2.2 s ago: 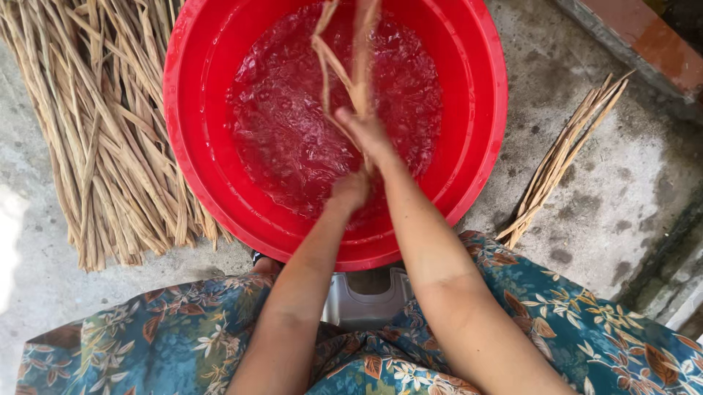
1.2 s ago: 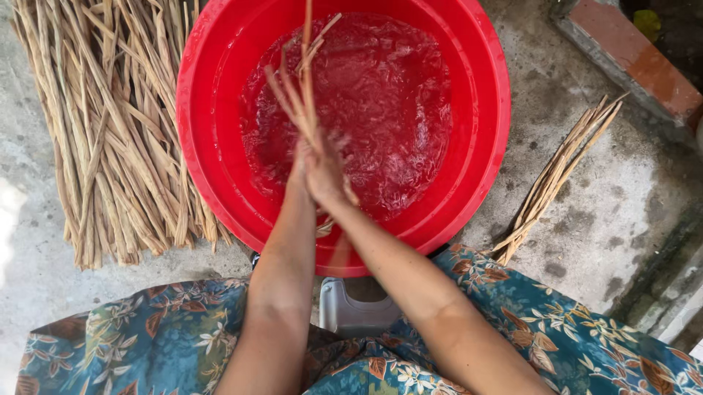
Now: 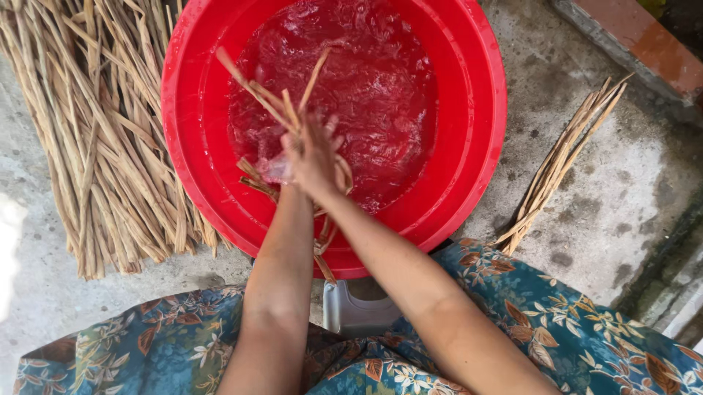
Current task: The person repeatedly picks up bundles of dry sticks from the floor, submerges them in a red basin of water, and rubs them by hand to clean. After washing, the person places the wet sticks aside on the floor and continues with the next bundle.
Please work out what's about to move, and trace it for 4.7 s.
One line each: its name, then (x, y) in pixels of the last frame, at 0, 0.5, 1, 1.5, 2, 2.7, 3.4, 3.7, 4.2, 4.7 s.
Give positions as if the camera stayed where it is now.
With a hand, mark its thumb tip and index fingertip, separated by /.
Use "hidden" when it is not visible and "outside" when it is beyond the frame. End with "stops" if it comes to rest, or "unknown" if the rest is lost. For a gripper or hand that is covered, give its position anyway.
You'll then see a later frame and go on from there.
bundle of dry tan stalks: (308, 154) (312, 166) (346, 182) (337, 191) (351, 188) (349, 144) (324, 90) (294, 96) (345, 96) (334, 104)
left hand: (290, 146)/(301, 111) (308, 116)/(328, 107) (338, 139)/(333, 133) (329, 117)/(348, 116) (349, 134)/(357, 127) (335, 82)/(351, 86) (312, 115)/(331, 104) (288, 109)/(309, 103) (314, 102)/(300, 102) (341, 126)/(351, 118)
right hand: (291, 129)/(313, 102) (310, 131)/(317, 111) (349, 114)/(345, 117) (328, 102)/(335, 73) (381, 100)/(396, 82) (379, 68)/(364, 67) (323, 107)/(328, 94) (296, 134)/(301, 105) (419, 97)/(419, 99) (336, 114)/(335, 114)

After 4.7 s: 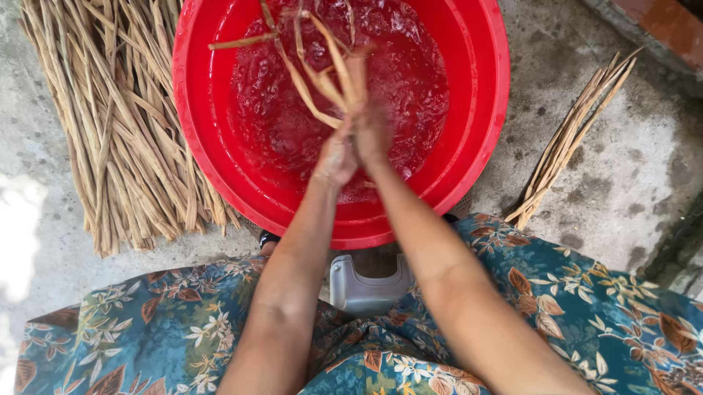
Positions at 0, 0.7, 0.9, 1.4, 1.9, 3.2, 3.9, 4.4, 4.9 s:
bundle of dry tan stalks: (343, 93) (340, 102) (343, 110) (338, 112) (335, 102) (310, 114) (353, 155) (313, 56) (340, 68)
left hand: (349, 114)/(359, 107) (340, 128)/(312, 128) (357, 146)/(355, 148) (353, 141)/(341, 138) (367, 159)/(354, 137) (210, 192)/(219, 165) (294, 267)/(295, 209) (249, 148)/(253, 97) (307, 158)/(301, 164)
right hand: (346, 104)/(344, 104) (389, 119)/(385, 112) (361, 130)/(360, 120) (350, 154)/(357, 154) (351, 136)/(349, 136) (453, 76)/(424, 93) (387, 83)/(384, 76) (425, 111)/(413, 115) (379, 134)/(380, 136)

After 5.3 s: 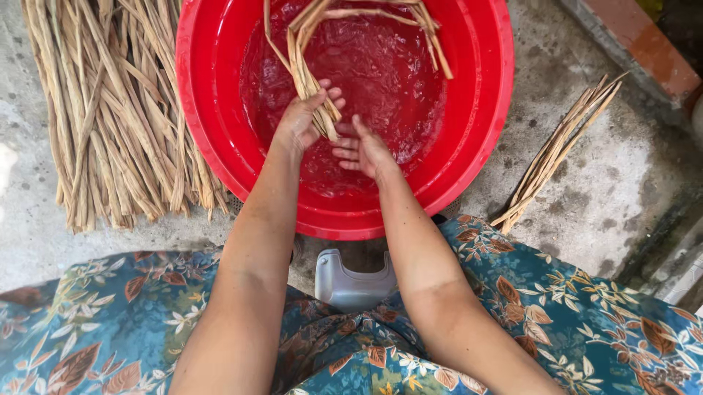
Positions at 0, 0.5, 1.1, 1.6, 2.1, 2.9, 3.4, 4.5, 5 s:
bundle of dry tan stalks: (308, 49) (299, 49) (307, 51) (287, 35) (373, 100) (353, 25) (336, 59) outside outside
left hand: (322, 89)/(329, 82) (320, 92)/(322, 94) (335, 117)/(338, 127) (328, 152)/(326, 148) (362, 194)/(350, 185) (300, 117)/(298, 109) (361, 181)/(355, 178) (346, 59)/(330, 70) (520, 122)/(482, 77)
right hand: (357, 116)/(339, 128) (352, 109)/(348, 115) (332, 134)/(334, 150) (336, 120)/(343, 122) (390, 106)/(383, 103) (328, 110)/(334, 111) (335, 146)/(341, 137) outside outside

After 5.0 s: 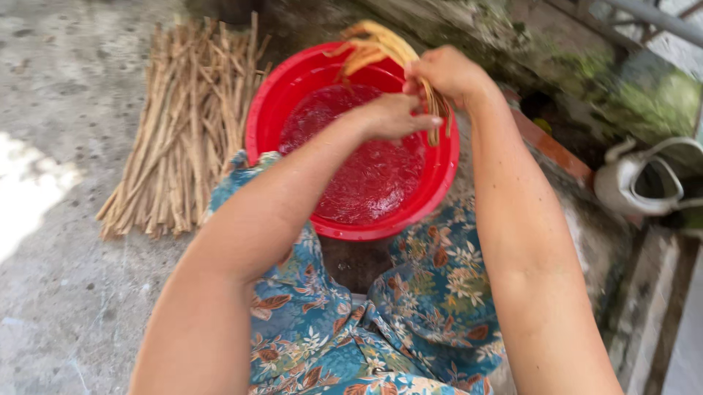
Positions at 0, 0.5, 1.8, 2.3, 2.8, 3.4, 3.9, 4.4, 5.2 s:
bundle of dry tan stalks: (398, 53) (589, 172) (496, 206) stops
bundle of dry tan stalks: hidden hidden hidden hidden hidden (172, 144) (117, 115) (323, 112) (355, 137)
left hand: (438, 122)/(422, 113) (356, 91)/(348, 66) unknown
right hand: (407, 67)/(408, 79) (614, 133)/(606, 137) (521, 130)/(519, 120) (419, 168)/(417, 150) (425, 175)/(425, 161) (421, 169)/(420, 151) (439, 167)/(433, 149) (456, 174)/(449, 154) (460, 182)/(456, 166)

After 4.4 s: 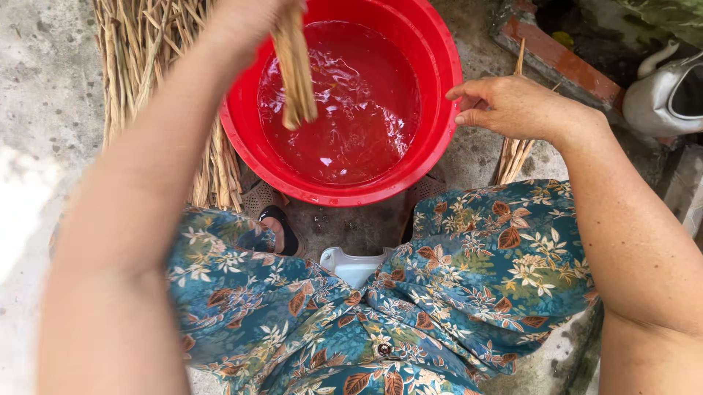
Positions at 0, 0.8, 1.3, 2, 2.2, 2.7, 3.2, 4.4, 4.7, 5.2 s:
bundle of dry tan stalks: (292, 60) (340, 79) (336, 75) (329, 80) (341, 78) (382, 127) (338, 103) (370, 127) (338, 57) (345, 95)
left hand: outside (322, 127)/(300, 128) (334, 152)/(328, 155) (320, 127)/(340, 145) (342, 124)/(349, 143) (359, 125)/(359, 124) (321, 164)/(317, 164) (324, 142)/(320, 144) (307, 96)/(302, 89) (266, 96)/(271, 92)
right hand: (461, 120)/(451, 94) (466, 126)/(460, 104) (342, 132)/(349, 137) (326, 124)/(320, 132) (332, 118)/(331, 130) (412, 100)/(403, 96) (315, 145)/(319, 148) (413, 95)/(392, 98) (346, 57)/(318, 64) (409, 85)/(396, 83)

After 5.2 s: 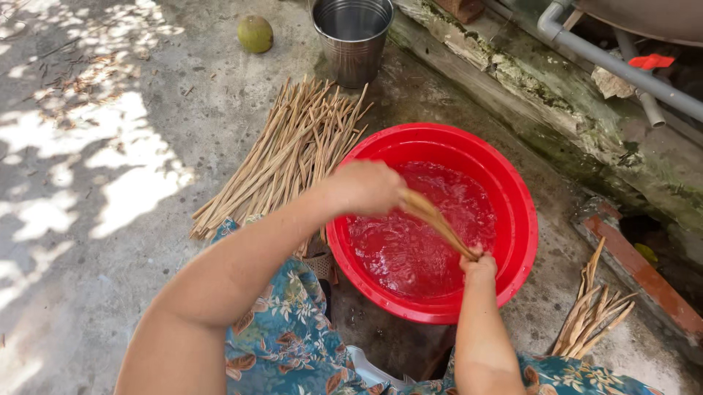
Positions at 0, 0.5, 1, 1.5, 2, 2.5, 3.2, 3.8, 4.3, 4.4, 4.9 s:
bundle of dry tan stalks: (437, 222) (439, 177) (450, 193) (444, 186) (438, 169) (440, 225) (424, 198) (433, 188) (422, 235) (428, 251) (415, 205)
left hand: (390, 202)/(393, 200) (415, 226)/(414, 218) (423, 202)/(416, 199) (418, 224)/(424, 213) (377, 185)/(381, 183) (421, 262)/(408, 258) (395, 223)/(385, 220) (381, 193)/(374, 198) (401, 266)/(389, 260) (392, 259)/(388, 253) (385, 235)/(385, 234)
right hand: (495, 238)/(482, 230) (438, 182)/(428, 177) (506, 233)/(473, 228) (450, 171)/(436, 169) (509, 240)/(474, 234) (447, 218)/(434, 213) (411, 200)/(396, 198) (496, 249)/(462, 241) (428, 213)/(419, 213) (465, 234)/(449, 231) (399, 253)/(402, 251)

